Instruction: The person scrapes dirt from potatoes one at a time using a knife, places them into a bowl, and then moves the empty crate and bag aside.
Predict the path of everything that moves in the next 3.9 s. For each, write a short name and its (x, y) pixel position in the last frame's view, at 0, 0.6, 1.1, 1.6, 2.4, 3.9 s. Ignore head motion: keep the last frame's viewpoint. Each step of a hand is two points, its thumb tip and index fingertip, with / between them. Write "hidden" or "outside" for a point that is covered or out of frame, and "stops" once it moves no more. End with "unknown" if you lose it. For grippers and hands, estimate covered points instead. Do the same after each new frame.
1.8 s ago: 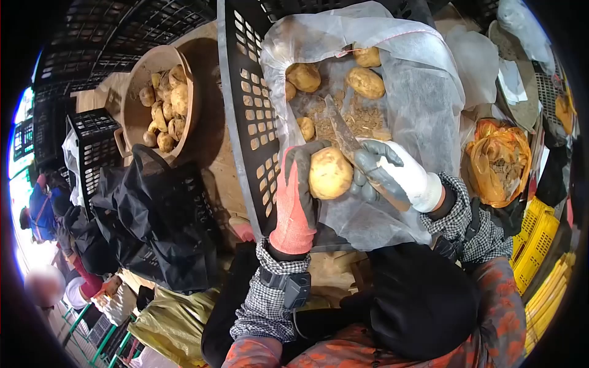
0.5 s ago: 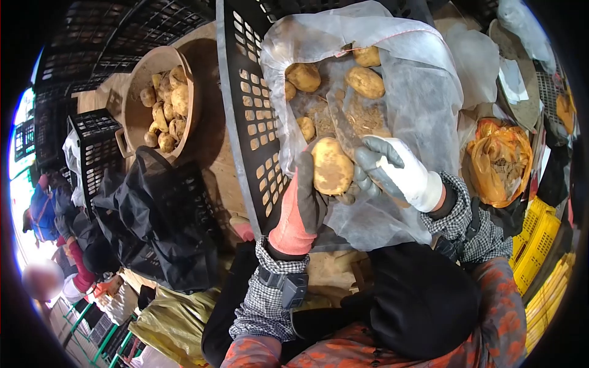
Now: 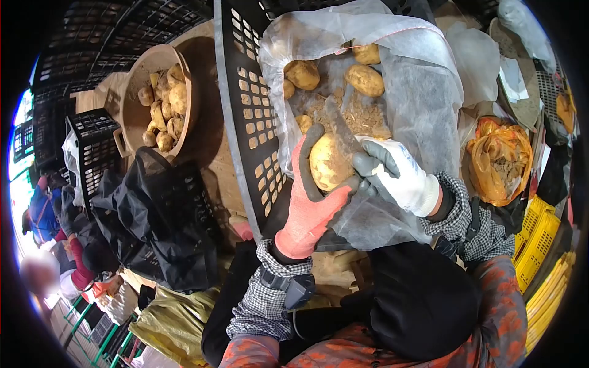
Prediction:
knife with wooden handle: (357, 155) (349, 168) (347, 172) (347, 170) (370, 156) (398, 146)
round yellow potato: (331, 163) (329, 166) (330, 172) (326, 166) (322, 161) (161, 241)
left hand: (349, 189)/(318, 131) (347, 188)/(320, 133) (344, 194)/(323, 136) (341, 190)/(316, 134) (327, 172)/(312, 136) (148, 260)/(155, 221)
right hand: (363, 175)/(360, 147) (360, 181)/(358, 149) (363, 175)/(355, 157) (363, 182)/(351, 153) (372, 150)/(355, 140) (404, 126)/(388, 139)

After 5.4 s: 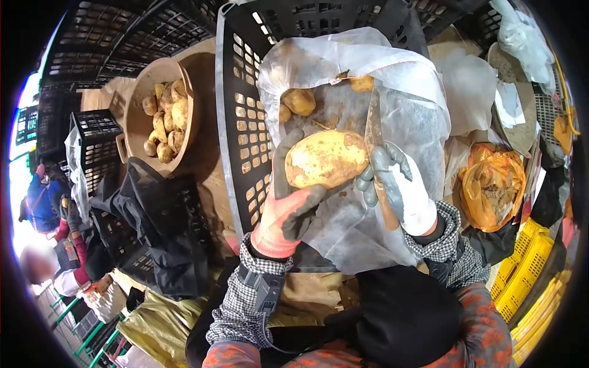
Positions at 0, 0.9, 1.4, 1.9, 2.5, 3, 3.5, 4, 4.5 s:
knife with wooden handle: (376, 164) (346, 183) (338, 186) (357, 178) (380, 162) (377, 156) (355, 174) (346, 177) (356, 173)
large oblong potato: (327, 159) (331, 167) (331, 164) (323, 159) (329, 158) (337, 173) (325, 177) (322, 177) (331, 179)
left hand: (320, 189)/(302, 136) (334, 195)/(315, 147) (328, 192)/(315, 145) (332, 187)/(304, 139) (321, 187)/(299, 137) (338, 203)/(324, 147) (331, 195)/(317, 150) (332, 194)/(315, 150) (337, 198)/(323, 154)
right hand: (384, 160)/(367, 156) (354, 196)/(354, 169) (348, 194)/(343, 172) (357, 189)/(345, 174) (375, 165)/(366, 158) (377, 163)/(369, 144) (361, 184)/(359, 156) (354, 195)/(350, 170) (367, 172)/(359, 180)

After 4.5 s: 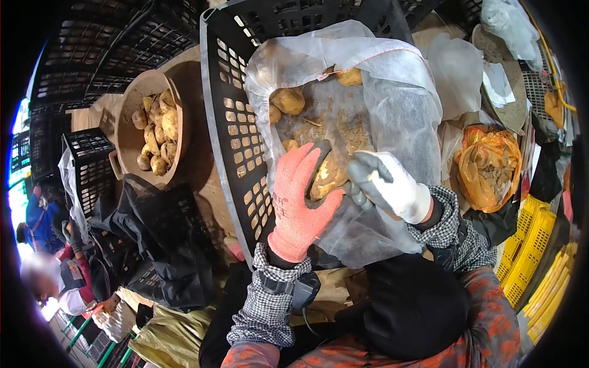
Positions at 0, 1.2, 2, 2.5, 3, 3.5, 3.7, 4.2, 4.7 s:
knife with wooden handle: (352, 166) (342, 168) (362, 162) (353, 167) (353, 169) (370, 157) (362, 160) (349, 162) (370, 156)
large oblong potato: (328, 174) (326, 172) (327, 163) (327, 164) (321, 164) (332, 167) (332, 164) (329, 164) (338, 174)
left hand: (336, 193)/(317, 150) (333, 189)/(308, 140) (331, 188)/(308, 136) (335, 189)/(312, 143) (332, 185)/(308, 142) (320, 167)/(312, 130) (336, 186)/(314, 133) (340, 186)/(310, 137) (321, 172)/(323, 133)
right hand: (363, 163)/(356, 172) (356, 175)/(346, 155) (363, 154)/(358, 155) (354, 173)/(341, 164) (353, 186)/(343, 170) (369, 156)/(356, 140) (362, 159)/(352, 142) (357, 162)/(347, 157) (365, 156)/(362, 139)

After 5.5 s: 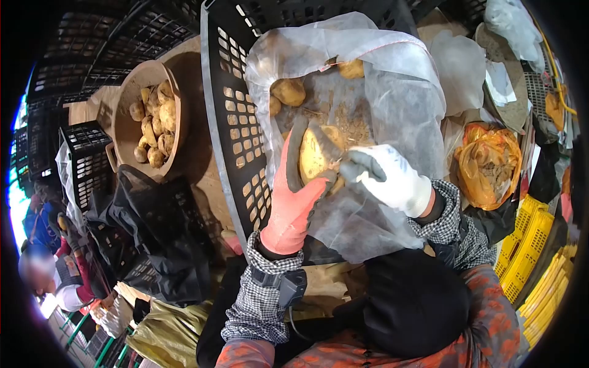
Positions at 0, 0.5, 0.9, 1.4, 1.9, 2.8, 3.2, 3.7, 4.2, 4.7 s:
knife with wooden handle: (342, 164) (359, 155) (364, 155) (408, 142) (415, 142) (378, 162) (349, 157) (370, 152) (385, 164) (376, 138)
large oblong potato: (321, 156) (324, 154) (327, 148) (220, 191) hidden hidden hidden hidden hidden hidden
small oval yellow potato: (273, 105) (273, 105) (273, 105) (273, 105) (273, 105) (332, 143) (313, 146) (319, 148) (183, 330) outside
left hand: (330, 180)/(308, 124) (316, 164)/(309, 131) (332, 183)/(311, 120) (190, 214)/(201, 173) (199, 177)/(211, 147) (328, 157)/(318, 108) (299, 140)/(312, 124) (295, 134)/(317, 119) (180, 331)/(172, 303) outside
right hand: (358, 172)/(350, 152) (358, 162)/(352, 156) (362, 151)/(352, 152) (415, 116)/(395, 114) (425, 109)/(411, 123) (381, 152)/(363, 145) (361, 171)/(352, 148) (376, 155)/(369, 133) (373, 130)/(369, 137) (356, 108)/(354, 112)

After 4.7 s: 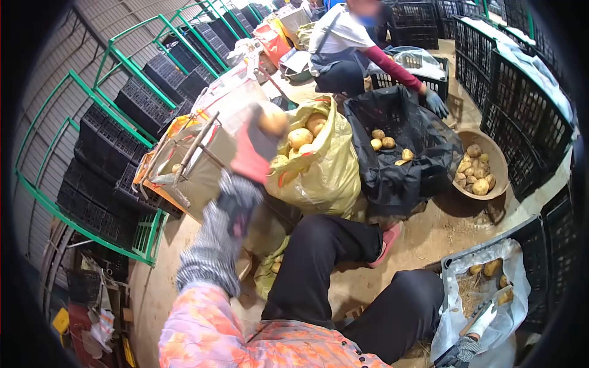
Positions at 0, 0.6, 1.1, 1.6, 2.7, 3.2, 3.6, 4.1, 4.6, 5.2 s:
knife with wooden handle: (475, 318) (496, 316) (499, 325) (501, 325) (501, 308) (503, 313) (500, 301) (501, 314) (495, 316) (502, 319)
smooth oval yellow potato: (474, 313) (474, 313) (474, 313) hidden (504, 260) (507, 267) (499, 284) (501, 284) (470, 182) hidden
white translucent liner bag: (488, 304) (488, 304) (462, 326) (456, 327) (485, 302) (482, 307) stops
left hand: (267, 112)/(275, 106) (483, 251)/(490, 243) (440, 304)/(437, 307) (453, 322)/(456, 323) (505, 249)/(508, 263) (508, 260)/(512, 256) (504, 281)/(506, 279) (502, 284)/(509, 280) (461, 172)/(468, 177) (485, 275)/(494, 273)
right hand: (492, 301)/(489, 302) (505, 312)/(501, 308) (509, 325)/(506, 320) (511, 325)/(508, 320) (503, 305)/(498, 303) (508, 311)/(502, 307) (502, 301)/(495, 299) (506, 314)/(500, 309) (491, 317)/(498, 316) (511, 321)/(504, 313)

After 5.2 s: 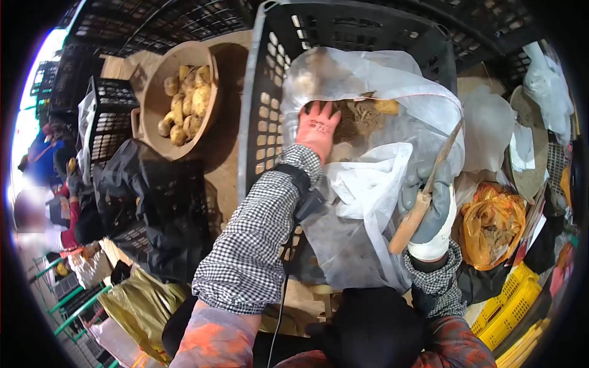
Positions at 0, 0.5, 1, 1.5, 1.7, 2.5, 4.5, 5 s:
knife with wooden handle: (426, 191) (431, 199) (395, 189) (386, 187) (387, 189) (376, 200) hidden (390, 202)
large round yellow potato: (342, 119) (366, 126) (350, 193) (348, 189) (349, 189) (207, 314) hidden hidden
left hand: (332, 132)/(339, 111) (359, 132)/(355, 109) (343, 213)/(337, 153) (352, 222)/(340, 155) (352, 222)/(341, 155) (261, 321)/(198, 270) unknown
right hand: (449, 169)/(418, 177) (454, 176)/(426, 179) (394, 187)/(382, 177) (385, 195)/(379, 188) (384, 195)/(380, 185) (390, 186)/(388, 160) unknown

